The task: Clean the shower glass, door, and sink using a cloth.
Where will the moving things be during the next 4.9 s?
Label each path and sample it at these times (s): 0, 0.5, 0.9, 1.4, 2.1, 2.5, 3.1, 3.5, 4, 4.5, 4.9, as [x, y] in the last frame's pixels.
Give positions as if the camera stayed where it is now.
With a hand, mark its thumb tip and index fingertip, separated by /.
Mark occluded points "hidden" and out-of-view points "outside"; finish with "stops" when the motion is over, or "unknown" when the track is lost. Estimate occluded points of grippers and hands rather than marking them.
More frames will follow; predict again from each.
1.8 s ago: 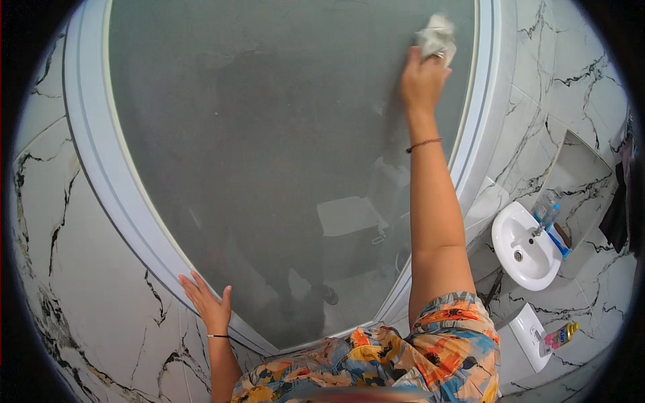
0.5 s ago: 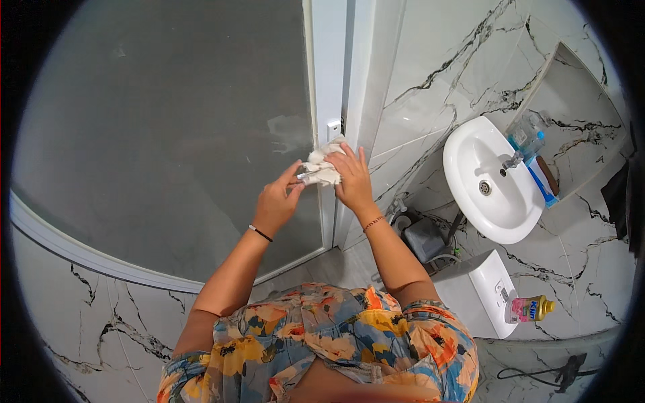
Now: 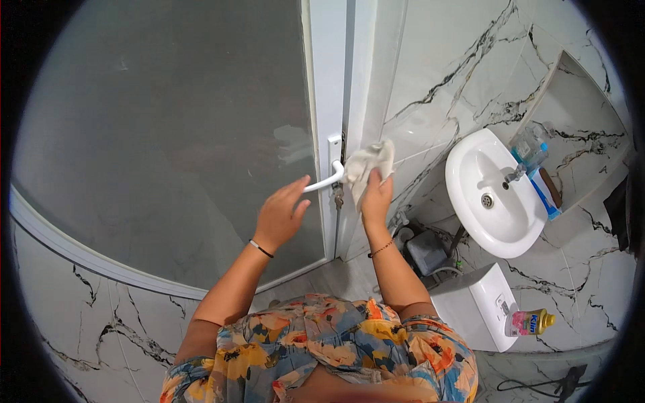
white cleaning cloth: [369, 166] [306, 72] outside [306, 33] [310, 95] outside [136, 127] hidden hidden [75, 214] hidden
left hand: [307, 202]/[304, 177] [324, 216]/[319, 184] [326, 219]/[319, 184] [328, 220]/[320, 183] [330, 222]/[319, 183] [331, 221]/[322, 183] [153, 227]/[140, 214] [62, 233]/[50, 228] [73, 223]/[56, 223] stops
right hand: [366, 171]/[366, 159] [319, 91]/[318, 67] outside [322, 51]/[317, 13] [323, 113]/[319, 92] [311, 10]/outside [168, 97]/[129, 118] unknown

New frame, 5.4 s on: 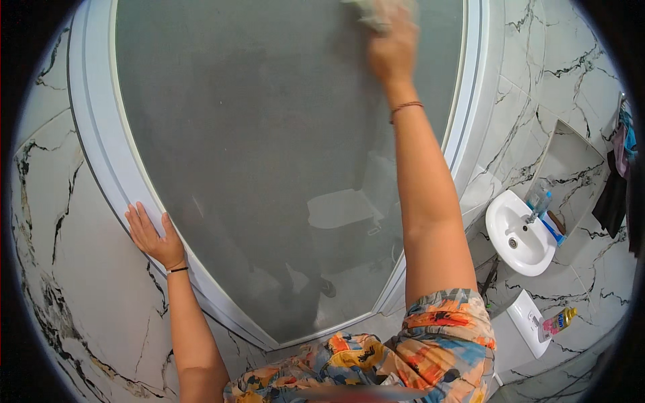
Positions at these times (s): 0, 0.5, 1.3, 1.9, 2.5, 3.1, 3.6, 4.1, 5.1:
white cleaning cloth: [378, 10] [264, 199] [355, 162] [428, 67] [408, 204] [452, 164] [447, 32] [449, 25] [433, 78]
right hand: [371, 32]/[374, 16] [287, 195]/[260, 189] [371, 173]/[354, 160] [439, 72]/[445, 46] [419, 220]/[411, 197] [440, 205]/[452, 183] [430, 204]/[435, 189] [433, 204]/[435, 192] unknown

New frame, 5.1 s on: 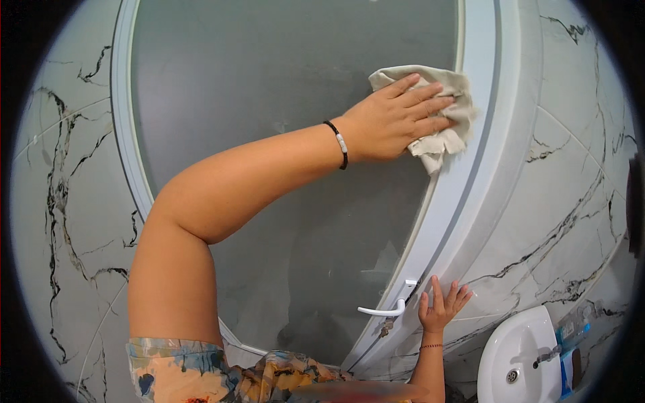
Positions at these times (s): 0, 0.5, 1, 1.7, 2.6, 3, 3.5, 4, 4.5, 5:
white cleaning cloth: [433, 111] [138, 60] [261, 42] [258, 226] [159, 220] [290, 273] [183, 199] [278, 132] [356, 210] [158, 152]
left hand: [414, 119]/[441, 110] [153, 57]/[146, 57] [251, 66]/[263, 32] [260, 237]/[263, 220] [169, 220]/[167, 223] [287, 292]/[291, 277] [200, 199]/[190, 196] [272, 156]/[286, 130] [337, 227]/[359, 221] [171, 166]/[163, 156]

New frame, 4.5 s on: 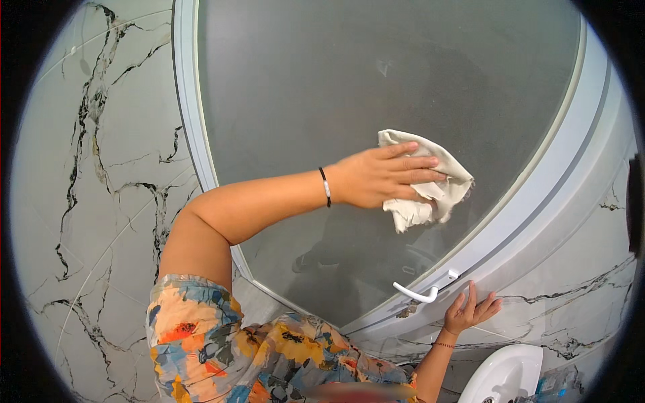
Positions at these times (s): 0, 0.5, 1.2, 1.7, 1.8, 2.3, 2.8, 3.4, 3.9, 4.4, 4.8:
white cleaning cloth: [428, 181] [217, 70] [308, 202] [376, 29] [264, 89] [472, 43] [286, 205] [381, 287] [422, 277] [489, 141] [478, 46]
left hand: [403, 193]/[427, 194] [230, 86]/[222, 75] [229, 172]/[235, 153] [211, 121]/[203, 104] [211, 120]/[202, 104] [210, 118]/[202, 102] [209, 117]/[200, 101] [205, 116]/[195, 101] unknown

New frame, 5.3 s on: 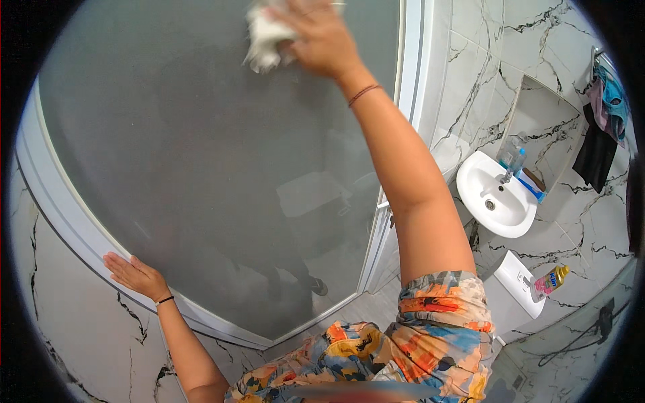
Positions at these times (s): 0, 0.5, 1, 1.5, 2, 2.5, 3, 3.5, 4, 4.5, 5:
white cleaning cloth: [272, 35] outside outside [337, 1] [379, 26] [313, 56] outside outside outside [256, 66] [380, 50]
right hand: [285, 33]/[272, 3] outside outside outside [375, 32]/[398, 17] [298, 63]/[323, 29] outside outside outside [262, 92]/[247, 59] [372, 62]/[381, 44]

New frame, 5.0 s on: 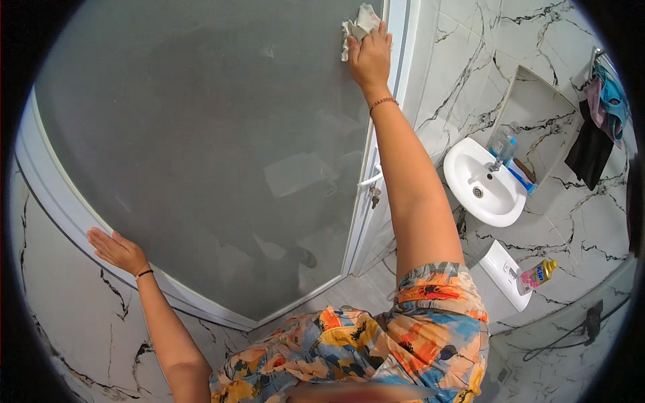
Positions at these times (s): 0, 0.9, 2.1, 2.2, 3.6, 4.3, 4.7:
white cleaning cloth: [361, 28] [352, 84] [370, 191] [372, 189] [280, 8] [78, 115] [283, 88]
right hand: [352, 40]/[362, 22] [371, 91]/[364, 66] [374, 189]/[367, 179] [376, 189]/[369, 178] [394, 156]/[409, 136] [394, 151]/[410, 133] unknown

